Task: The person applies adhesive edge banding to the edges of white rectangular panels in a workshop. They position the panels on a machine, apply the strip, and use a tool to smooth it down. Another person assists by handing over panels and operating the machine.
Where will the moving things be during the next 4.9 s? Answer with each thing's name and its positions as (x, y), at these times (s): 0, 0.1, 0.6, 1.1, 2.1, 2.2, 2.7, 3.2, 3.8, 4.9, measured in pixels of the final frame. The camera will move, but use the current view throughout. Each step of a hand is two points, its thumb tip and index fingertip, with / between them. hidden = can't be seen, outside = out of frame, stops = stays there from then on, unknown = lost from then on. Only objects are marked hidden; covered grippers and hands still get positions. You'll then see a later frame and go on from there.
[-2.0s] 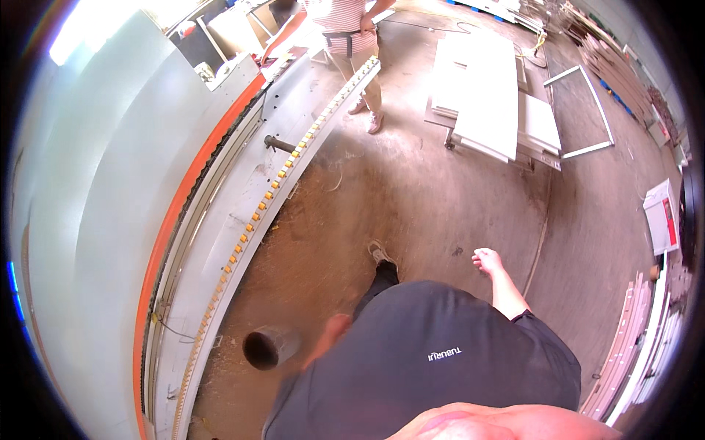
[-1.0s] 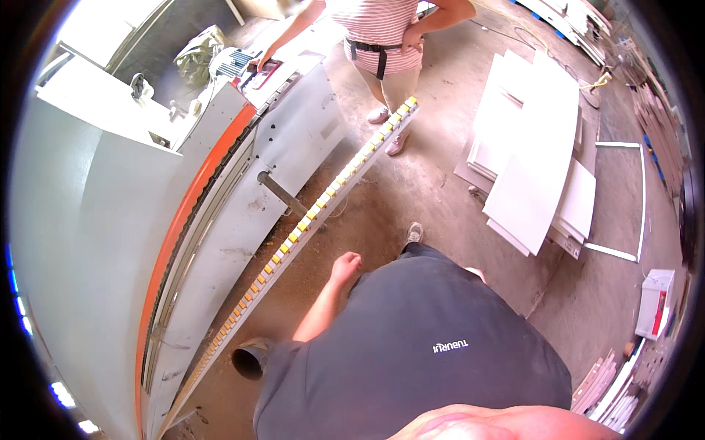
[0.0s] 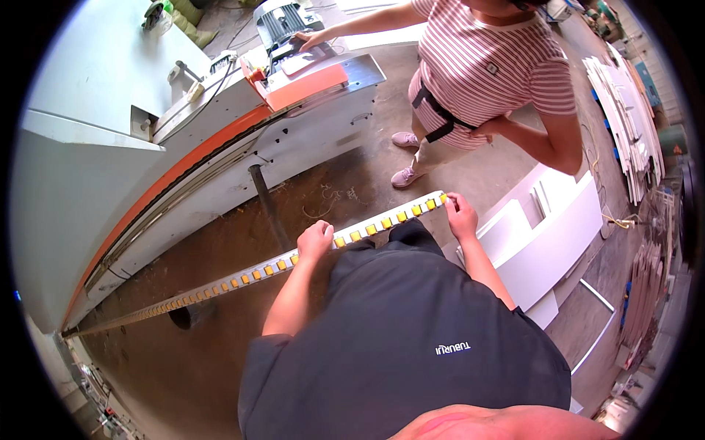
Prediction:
right hand: (448, 201)/(449, 197) (436, 188)/(438, 180) (410, 194)/(415, 195) (411, 193)/(418, 194) stops

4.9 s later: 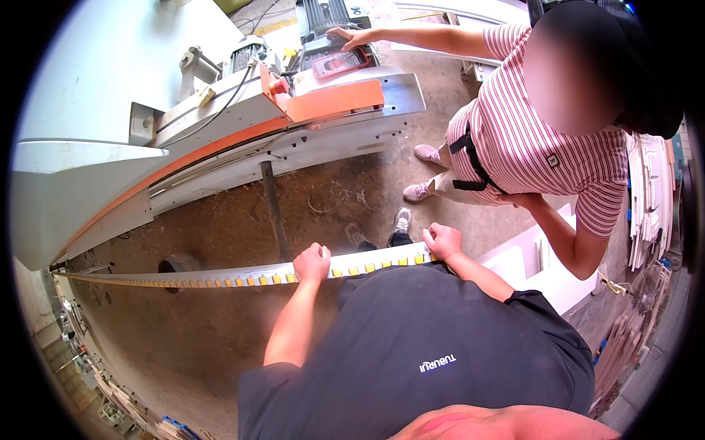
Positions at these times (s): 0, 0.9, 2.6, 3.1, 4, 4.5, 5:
long white panel with drilled holes: (110, 227) (110, 227) (110, 227) (190, 207) (240, 175) (271, 155) (299, 143)
left hand: (325, 248)/(320, 254) (326, 246)/(320, 251) (237, 219)/(241, 221) (209, 197)/(213, 200) (280, 170)/(285, 174) (328, 215)/(323, 210) (334, 242)/(331, 244)
right hand: (425, 232)/(431, 235) (426, 229)/(433, 231) (437, 223)/(440, 225) (438, 236)/(440, 235) (434, 231)/(436, 228) (417, 220)/(417, 218) (367, 154)/(366, 162)

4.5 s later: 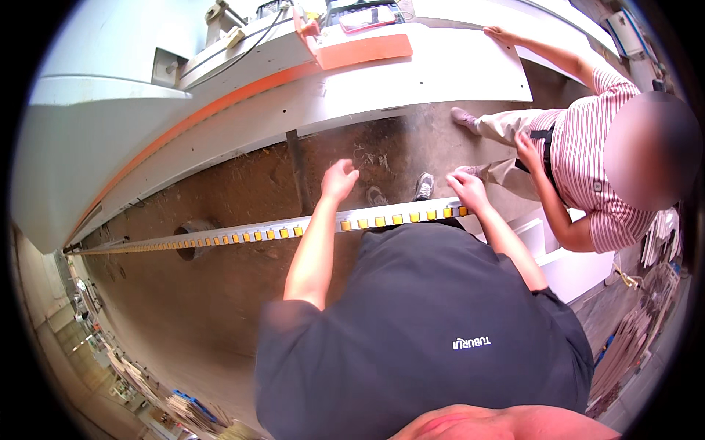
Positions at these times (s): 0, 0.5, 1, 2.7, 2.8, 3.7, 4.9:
long white panel with drilled holes: (297, 106) (327, 97) (355, 92) stops
left hand: (356, 169)/(351, 164) (362, 198)/(359, 200) (357, 197)/(355, 198) (357, 192)/(355, 195) (359, 192)/(356, 196) (362, 198)/(360, 199) (393, 253)/(393, 250)
right hand: (450, 178)/(449, 177) (400, 107)/(398, 116) (428, 122)/(424, 136) (432, 184)/(437, 185) (432, 185)/(437, 184) (436, 197)/(438, 195) (470, 228)/(468, 223)

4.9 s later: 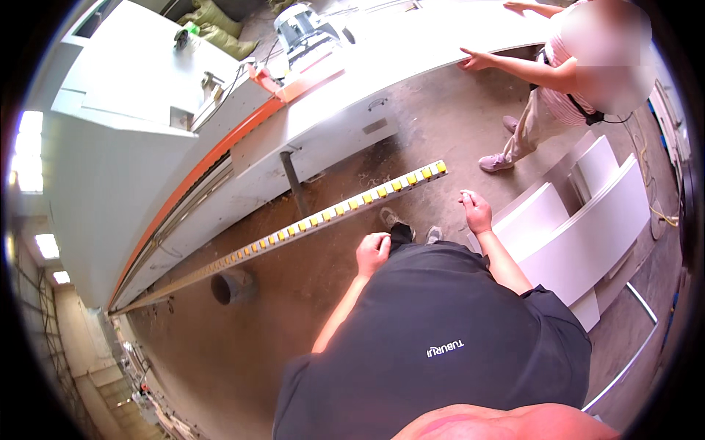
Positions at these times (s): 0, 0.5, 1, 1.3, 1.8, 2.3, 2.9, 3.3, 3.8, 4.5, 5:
long white panel with drilled holes: (402, 57) (402, 57) (402, 57) (402, 57) (402, 57) (429, 96) (452, 124) (423, 170) (352, 321) (256, 404) (159, 370)
left hand: (388, 238)/(388, 236) (393, 255)/(393, 252) (397, 243)/(398, 240) (399, 229)/(399, 225) (415, 175)/(417, 161) (353, 115)/(340, 114) (326, 175)/(322, 191) (303, 264)/(299, 275) (279, 369)/(275, 373) (286, 406)/(279, 411) (195, 388)/(194, 388)
right hand: (465, 195)/(463, 192) (462, 188)/(458, 190) (475, 190)/(470, 200) (481, 190)/(474, 197) (491, 187)/(482, 187) (499, 169)/(486, 164) (482, 126)/(468, 125) (489, 120)/(469, 120) (456, 206)/(430, 205) (282, 348)/(267, 332) (163, 342)/(162, 333)

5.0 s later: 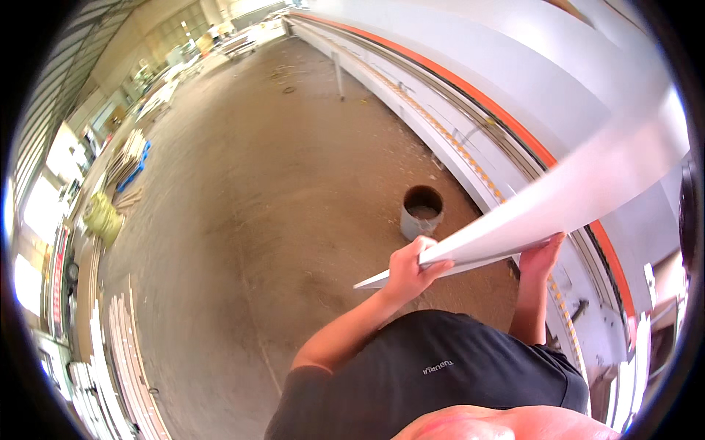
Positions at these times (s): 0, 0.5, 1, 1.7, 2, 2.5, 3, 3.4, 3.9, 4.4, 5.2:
long white panel with drilled holes: (540, 211) (249, 60) (210, 87) (220, 82) (223, 77) (227, 60) (232, 52) (237, 43) (239, 38) (247, 32) (253, 25)
left hand: (450, 261)/(436, 252) (263, 120)/(269, 116) (233, 117)/(240, 121) (229, 101)/(236, 98) (231, 96)/(244, 96) (236, 72)/(246, 72) (239, 63)/(246, 63) (243, 49)/(247, 52) (242, 38)/(246, 41) (249, 35)/(251, 36) (255, 27)/(256, 29)
right hand: (564, 234)/(551, 216) (335, 140)/(347, 138) (256, 122)/(258, 133) (244, 96)/(243, 104) (242, 87)/(241, 93) (242, 71)/(241, 75) (242, 62)/(241, 65) (249, 54)/(247, 57) (254, 47)/(255, 50) (260, 40)/(261, 44) (263, 30)/(265, 33)

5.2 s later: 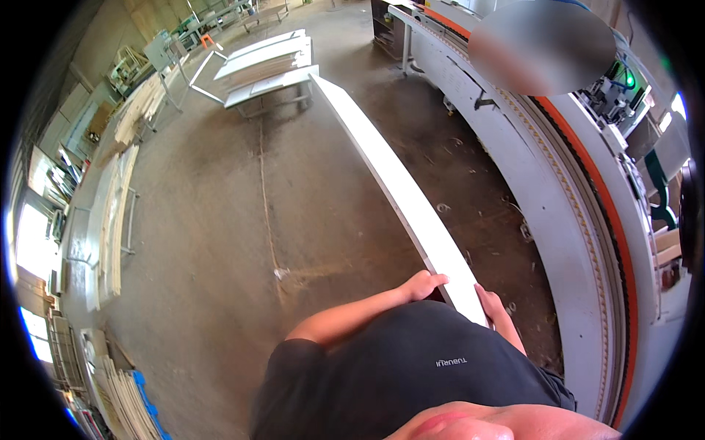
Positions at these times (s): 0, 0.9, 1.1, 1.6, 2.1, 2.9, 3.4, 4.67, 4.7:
long white panel with drilled holes: (435, 244) (387, 64) (376, 47) (378, 17) (377, 7) (391, 4) stops
left hand: (446, 277)/(449, 280) (389, 66)/(394, 74) (375, 45)/(378, 55) (373, 19)/(377, 24) (367, 10)/(369, 10) (382, 2)/(385, 4) (384, 2)/(384, 6) (330, 28)/(332, 30) (328, 29)/(329, 30)
right hand: (477, 284)/(476, 298) (427, 76)/(438, 88) (412, 55)/(423, 65) (396, 15)/(404, 21) (403, 3)/(408, 8) (413, 7)/(413, 12) (402, 4)/(407, 7) (407, 11)/(415, 11) (407, 12)/(415, 11)

